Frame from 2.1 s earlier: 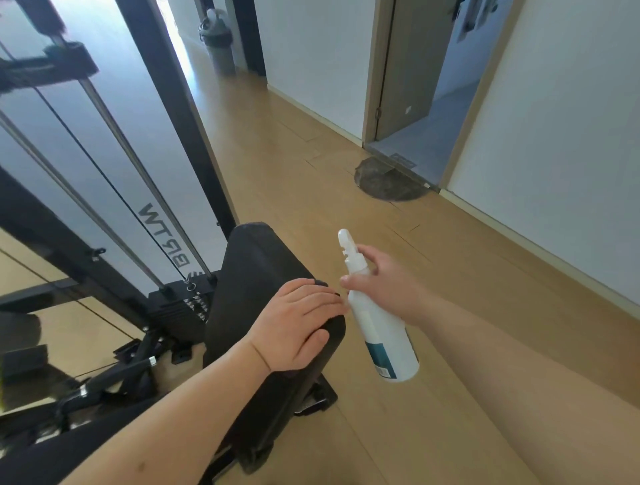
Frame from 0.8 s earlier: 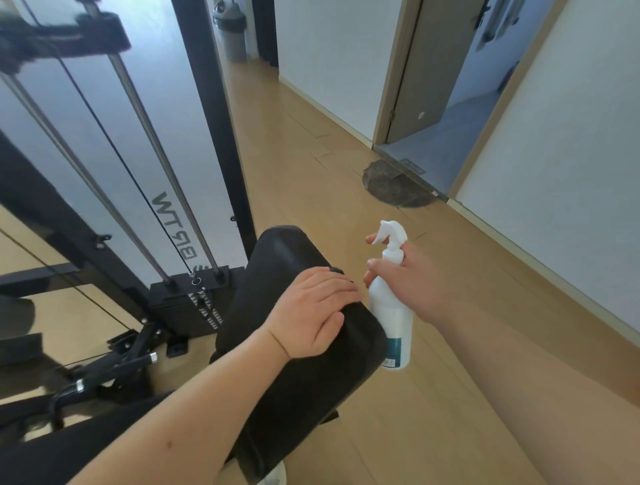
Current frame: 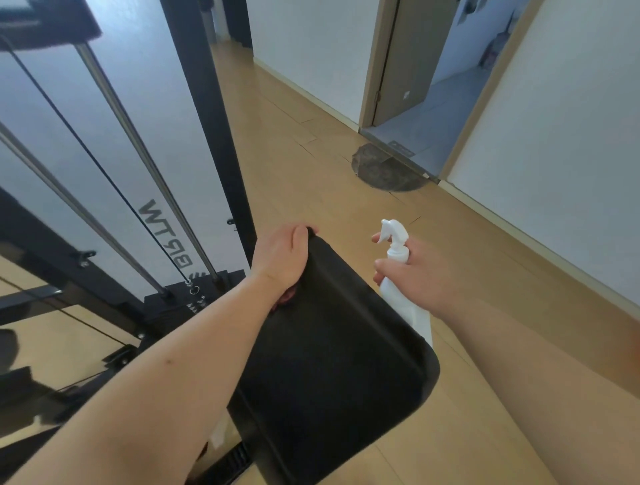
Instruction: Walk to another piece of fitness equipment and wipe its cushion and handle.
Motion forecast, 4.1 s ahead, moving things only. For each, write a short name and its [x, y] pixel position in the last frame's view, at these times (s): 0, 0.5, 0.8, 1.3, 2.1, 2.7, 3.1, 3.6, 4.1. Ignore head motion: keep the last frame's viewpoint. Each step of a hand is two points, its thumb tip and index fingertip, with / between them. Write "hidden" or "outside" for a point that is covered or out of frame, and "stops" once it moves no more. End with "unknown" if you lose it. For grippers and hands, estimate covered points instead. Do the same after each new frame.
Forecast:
white spray bottle with teal label: [404, 298] [452, 336] [483, 369] [502, 393] [445, 346] [450, 355] [450, 359] [444, 358] [457, 370]
dark gray and maroon cloth: [287, 280] [317, 255] [378, 311] [402, 357] [310, 272] [341, 329] [372, 360] [287, 306] [341, 349]
left hand: [295, 223]/[315, 229] [342, 259]/[352, 260] [397, 322]/[412, 322] [409, 380]/[417, 334] [318, 289]/[313, 247] [348, 341]/[333, 303] [382, 375]/[375, 329] [267, 278]/[251, 264] [349, 364]/[326, 324]
right hand: [377, 261]/[372, 241] [420, 289]/[418, 266] [446, 324]/[441, 297] [463, 347]/[453, 315] [383, 309]/[367, 302] [389, 317]/[372, 310] [392, 324]/[371, 308] [379, 316]/[371, 311] [391, 332]/[380, 313]

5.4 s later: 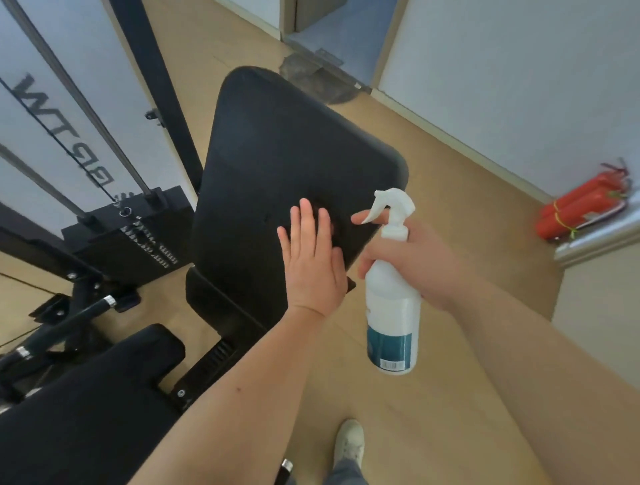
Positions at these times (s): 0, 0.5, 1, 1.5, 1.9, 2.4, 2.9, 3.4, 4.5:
white spray bottle with teal label: [392, 292] [359, 350] [348, 337] [306, 350] [306, 368] [287, 347] [295, 299] [312, 266] [307, 247]
dark gray and maroon cloth: [322, 235] [285, 339] [272, 264] [236, 337] [220, 333] [238, 301] [229, 290] [218, 169] [233, 239]
left hand: [329, 245]/[319, 208] [258, 314]/[238, 309] [279, 274]/[262, 243] [209, 306]/[214, 280] [220, 332]/[200, 286] [235, 277]/[232, 273] [225, 234]/[209, 240] [262, 169]/[268, 155] [272, 238]/[236, 205]
right hand: [367, 259]/[353, 229] [334, 323]/[320, 296] [312, 298]/[302, 279] [268, 300]/[271, 299] [270, 316]/[277, 306] [250, 304]/[243, 292] [257, 250]/[251, 225] [281, 217]/[281, 197] [281, 205]/[273, 186]

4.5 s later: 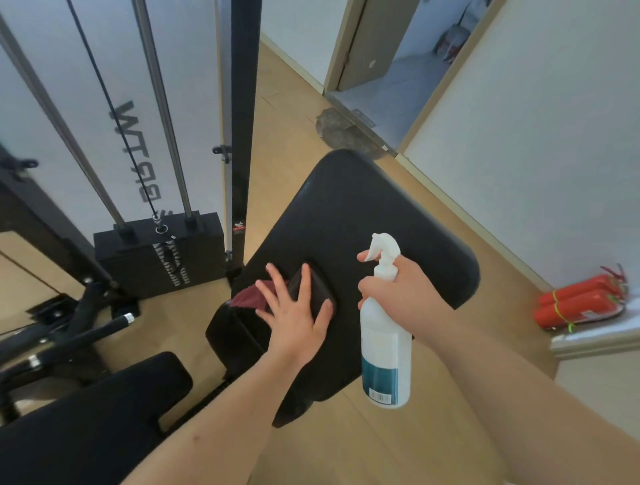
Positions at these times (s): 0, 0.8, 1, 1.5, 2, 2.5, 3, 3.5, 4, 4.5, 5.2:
white spray bottle with teal label: [385, 329] [361, 317] [353, 311] [334, 369] [335, 367] [340, 355] [353, 373] [368, 389] [405, 396] [446, 376] [458, 370]
dark gray and maroon cloth: [292, 293] [270, 318] [287, 242] [244, 290] [253, 274] [237, 322] [259, 316] [257, 321] [310, 364] [318, 307] [335, 331]
left hand: [328, 299]/[303, 262] [305, 317]/[272, 289] [349, 274]/[329, 226] [257, 291]/[232, 273] [263, 273]/[264, 246] [264, 316]/[246, 299] [282, 311]/[266, 288] [272, 317]/[259, 302] [333, 363]/[316, 336] [345, 317]/[333, 284] [388, 362]/[365, 313]
right hand: [363, 280]/[361, 263] [329, 276]/[322, 257] [320, 271]/[315, 256] [292, 329]/[287, 310] [292, 323]/[298, 310] [304, 310]/[304, 296] [316, 327]/[312, 310] [338, 348]/[328, 328] [364, 354]/[355, 333] [410, 330]/[399, 310] [428, 324]/[420, 302]

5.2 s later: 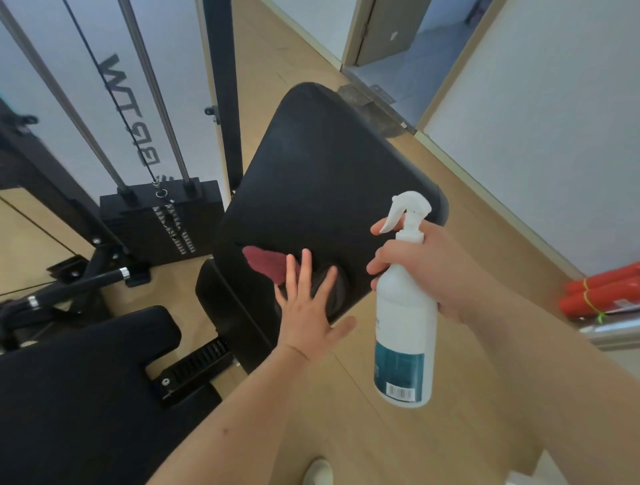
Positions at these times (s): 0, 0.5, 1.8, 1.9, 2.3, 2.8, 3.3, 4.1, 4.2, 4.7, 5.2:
white spray bottle with teal label: [405, 307] [382, 301] [391, 258] [389, 255] [388, 257] [382, 250] [380, 253] [377, 250] [373, 251] [391, 291] [411, 340]
dark gray and maroon cloth: [300, 279] [303, 215] [251, 241] [275, 200] [256, 223] [263, 196] [228, 244] [243, 279] [258, 296] [282, 266] [290, 296]
left hand: [353, 312]/[333, 263] [337, 223]/[339, 186] [284, 227]/[257, 202] [326, 197]/[304, 157] [295, 225]/[269, 192] [306, 192]/[280, 159] [257, 233]/[235, 215] [264, 259]/[242, 252] [282, 273]/[259, 260] [323, 267]/[297, 234] [295, 281]/[271, 271]
right hand: [377, 260]/[371, 236] [351, 245]/[349, 226] [339, 206]/[339, 195] [340, 205]/[343, 197] [345, 205]/[343, 198] [337, 206]/[333, 201] [333, 204]/[335, 196] [332, 199]/[334, 197] [331, 199]/[332, 199] [360, 230]/[350, 219] [373, 269]/[364, 252]

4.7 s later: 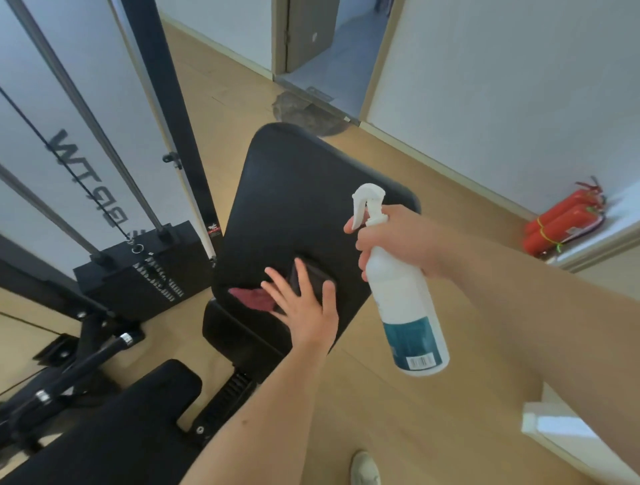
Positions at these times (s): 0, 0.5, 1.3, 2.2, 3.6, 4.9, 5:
white spray bottle with teal label: [399, 289] [427, 325] [460, 356] [263, 405] [309, 415] [267, 364] [267, 365]
dark gray and maroon cloth: [291, 290] [305, 314] [319, 316] [154, 430] [210, 415] [217, 364] [217, 347]
left hand: [327, 280]/[296, 257] [307, 300]/[280, 297] [305, 318]/[292, 281] [136, 419]/[119, 411] [191, 414]/[185, 405] [203, 358]/[206, 358] [205, 347]/[199, 338]
right hand: [359, 245]/[347, 237] [381, 276]/[370, 264] [414, 314]/[396, 301] [201, 394]/[190, 367] [260, 393]/[267, 389] [237, 342]/[239, 332] [238, 343]/[239, 335]

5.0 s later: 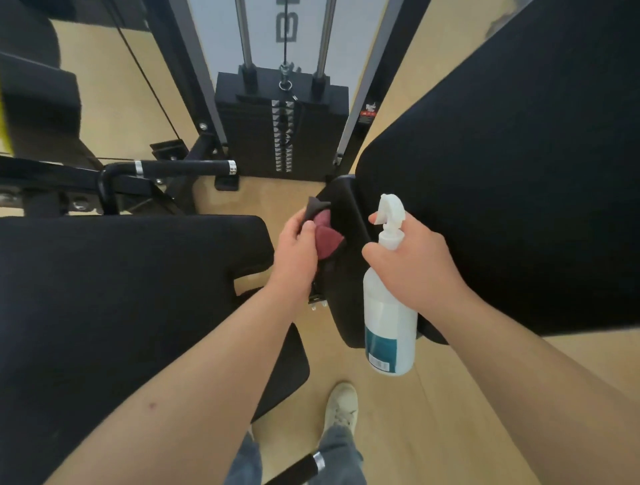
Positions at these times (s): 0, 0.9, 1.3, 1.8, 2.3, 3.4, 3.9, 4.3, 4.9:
white spray bottle with teal label: [389, 296] [414, 317] [429, 286] [428, 266] [463, 299] [443, 287] [418, 276] [418, 242] [417, 240]
dark gray and maroon cloth: [322, 232] [350, 266] [339, 189] [344, 235] [383, 311] [363, 264] [337, 229] [324, 180] [308, 187]
left hand: [311, 223]/[309, 208] [366, 299]/[357, 259] [347, 220]/[346, 180] [355, 272]/[349, 221] [395, 349]/[386, 298] [376, 311]/[374, 258] [351, 275]/[343, 223] [337, 227]/[324, 172] [326, 235]/[311, 185]
right hand: [366, 242]/[375, 232] [391, 262]/[386, 235] [399, 227]/[395, 197] [401, 211]/[394, 184] [419, 255]/[391, 222] [401, 250]/[372, 215] [382, 243]/[359, 211] [381, 204]/[365, 167] [379, 205]/[363, 165]

